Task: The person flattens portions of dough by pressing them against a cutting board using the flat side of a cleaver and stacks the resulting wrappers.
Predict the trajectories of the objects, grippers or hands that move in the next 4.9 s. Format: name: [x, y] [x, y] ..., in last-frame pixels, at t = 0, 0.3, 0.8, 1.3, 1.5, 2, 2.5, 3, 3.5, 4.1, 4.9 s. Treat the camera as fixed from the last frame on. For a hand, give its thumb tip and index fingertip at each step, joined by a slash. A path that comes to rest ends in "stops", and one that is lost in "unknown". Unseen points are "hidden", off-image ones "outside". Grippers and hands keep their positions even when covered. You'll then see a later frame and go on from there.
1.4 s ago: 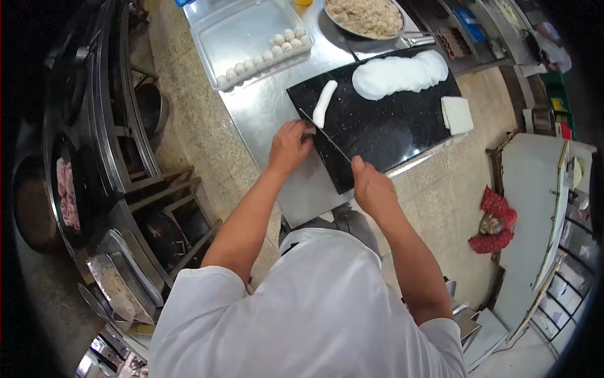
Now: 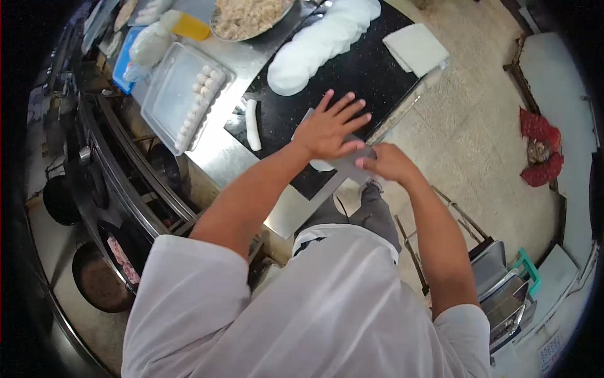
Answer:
steel cleaver with black handle: [343, 157] [342, 181] [346, 178] [349, 175] [351, 138] [362, 142] [361, 149] [350, 205] [322, 152] [437, 64] [393, 149]
white dough log: [252, 125] [252, 125] [252, 125] [252, 125] [252, 125] [252, 125] [252, 125] [252, 125] [252, 125] [248, 116] [290, 124]
white dough portion / round wrapper: [322, 164] [322, 164] [322, 164] [322, 164] [322, 164] [322, 164] [322, 164] [330, 160] [318, 152] [281, 78] [281, 78]
left hand: [360, 146]/[368, 115] [355, 193]/[373, 167] [360, 190]/[377, 165] [368, 187]/[381, 161] [373, 134]/[382, 106] [385, 146]/[393, 119] [383, 158]/[395, 130] [349, 153]/[338, 141] [317, 150]/[316, 135] [253, 118]/[233, 114] [294, 114]/[265, 94]
right hand: [357, 164]/[369, 159] [350, 205]/[365, 181] [351, 204]/[369, 183] [355, 200]/[372, 181] [364, 162]/[384, 142] [370, 169]/[391, 150] [370, 173]/[390, 159] [361, 239]/[378, 230] [343, 181]/[354, 165] [440, 98]/[436, 98] [394, 180]/[393, 188]

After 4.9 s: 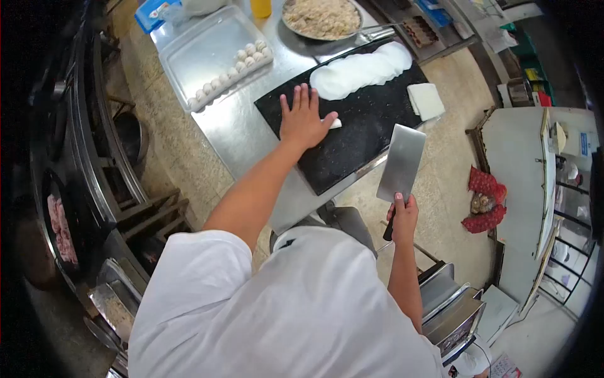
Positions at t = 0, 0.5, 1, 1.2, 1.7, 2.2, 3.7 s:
steel cleaver with black handle: [401, 165] [464, 143] [408, 132] [354, 140] [312, 154] [458, 144] [355, 166]
white dough log: [323, 123] [321, 164] [291, 109] [292, 110] stops
left hand: [333, 115]/[311, 89] [314, 173]/[316, 154] [285, 128]/[272, 117] [283, 124]/[273, 116] [275, 127]/[269, 130] [369, 162]/[373, 140] [370, 164]/[385, 146]
right hand: [397, 189]/[394, 196] [455, 170]/[448, 172] [404, 159]/[405, 162] [368, 177]/[370, 174] [341, 180]/[342, 178] [451, 168]/[442, 169] [358, 188]/[369, 179]

